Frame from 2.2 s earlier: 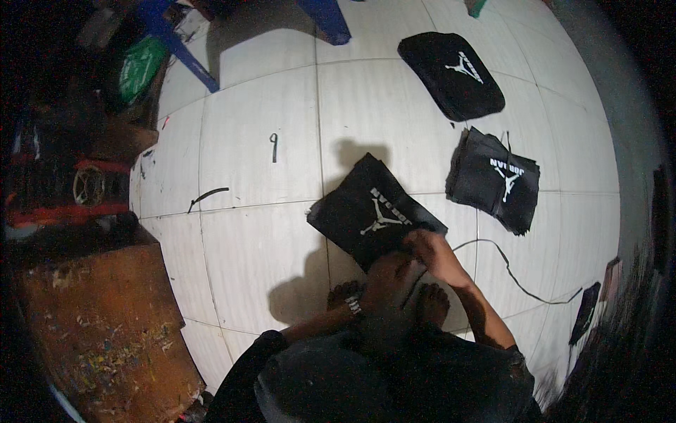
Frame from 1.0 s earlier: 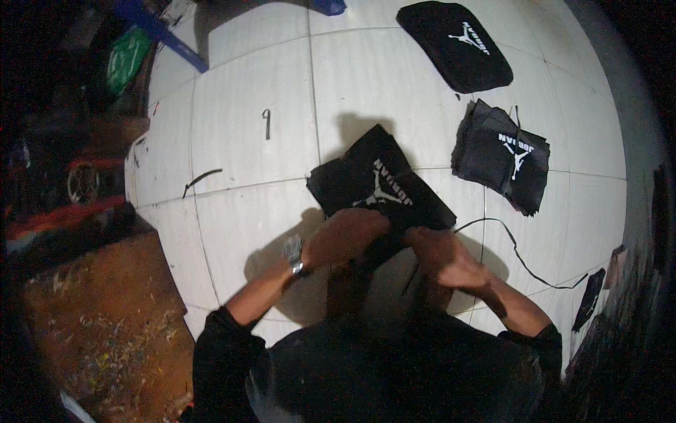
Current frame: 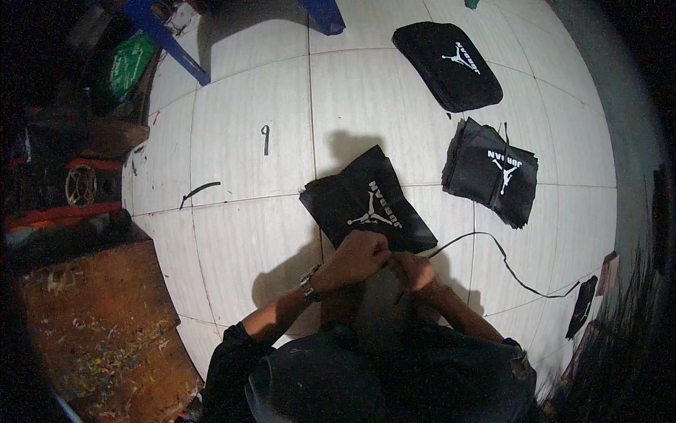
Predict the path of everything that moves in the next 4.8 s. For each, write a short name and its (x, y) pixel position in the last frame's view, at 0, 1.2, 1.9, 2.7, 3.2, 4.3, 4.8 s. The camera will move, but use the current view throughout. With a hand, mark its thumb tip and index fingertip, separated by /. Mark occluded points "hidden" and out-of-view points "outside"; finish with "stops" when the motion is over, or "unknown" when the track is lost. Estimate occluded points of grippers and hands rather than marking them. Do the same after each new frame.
tied stack of square black Jordan fabric panels: (369, 208) (371, 209) (372, 213) (285, 142) (290, 141) (288, 134) (288, 134)
stack of rounded black Jordan fabric panels: (449, 66) (449, 66) (449, 66) (450, 58) (442, 66) (402, 155) (400, 188)
left hand: (386, 250)/(384, 248) (404, 255)/(404, 245) (394, 249)/(389, 239) (334, 156)/(321, 127) (259, 152)/(243, 143) (367, 204)/(351, 176) (365, 197)/(358, 183)
right hand: (392, 265)/(390, 256) (412, 256)/(409, 251) (429, 248)/(431, 247) (472, 86)/(477, 85) (473, 77)/(468, 84) (414, 215)/(420, 198) (402, 206)/(399, 207)

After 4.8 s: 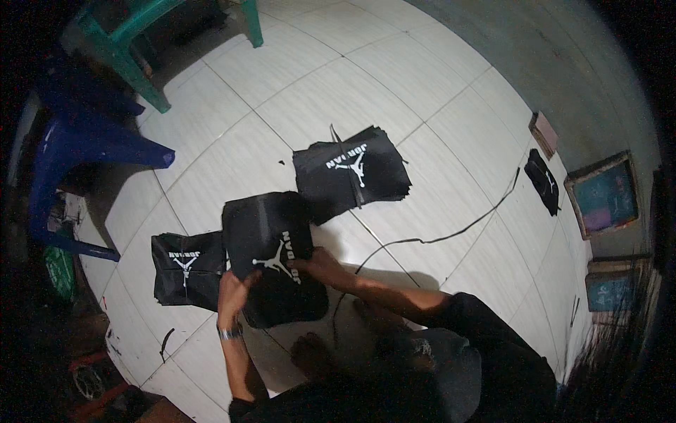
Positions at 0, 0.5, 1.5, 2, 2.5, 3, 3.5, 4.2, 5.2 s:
stack of rounded black Jordan fabric panels: (275, 257) (399, 249) (436, 252) stops
long black fabric strip: (423, 241) (423, 241) (449, 241) (491, 255) (482, 301) (446, 308) (434, 274) (453, 307) (445, 298)
left hand: (259, 279)/(251, 272) (375, 287)/(365, 265) (356, 308)/(361, 304) (458, 312)/(450, 313) (430, 282)/(432, 290) (427, 302)/(421, 301) (435, 266)/(427, 266) (435, 312)/(435, 308) (425, 322)/(433, 317)
right hand: (291, 265)/(297, 263) (414, 269)/(419, 259) (445, 237)/(447, 238) (413, 223)/(408, 222) (433, 319)/(427, 315) (421, 220)/(421, 226) (430, 283)/(427, 280) (435, 267)/(430, 273) (451, 256)/(446, 255)

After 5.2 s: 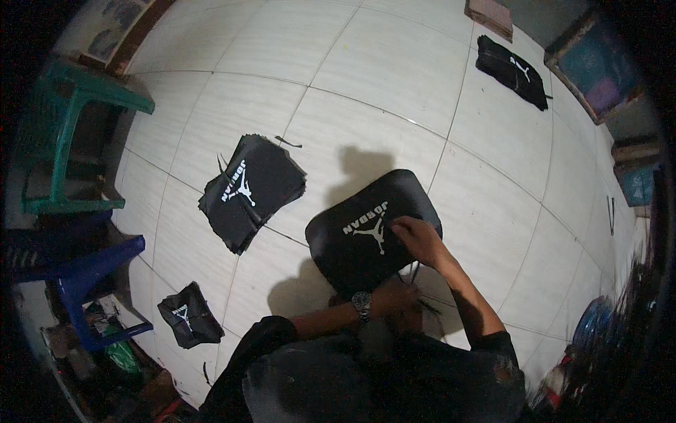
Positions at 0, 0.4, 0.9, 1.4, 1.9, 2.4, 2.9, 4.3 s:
stack of rounded black Jordan fabric panels: (373, 232) (373, 232) (373, 232) (373, 232) (373, 232) (373, 232) (373, 232) (378, 245)
long black fabric strip: (412, 273) (394, 235) (380, 243) (377, 240) (372, 238) (373, 255) (380, 249) (373, 244)
left hand: (405, 298)/(414, 291) (376, 258)/(373, 258) (372, 243)/(371, 244) (353, 243)/(355, 239) (344, 250)/(346, 243) (360, 256)/(359, 258) (374, 257)/(378, 249) (304, 238)/(308, 235)
right hand: (396, 227)/(394, 226) (412, 221)/(407, 219) (384, 246)/(383, 252) (399, 255)/(401, 252) (405, 254)/(407, 253) (373, 275)/(369, 262) (382, 256)/(379, 260) (398, 194)/(400, 196)

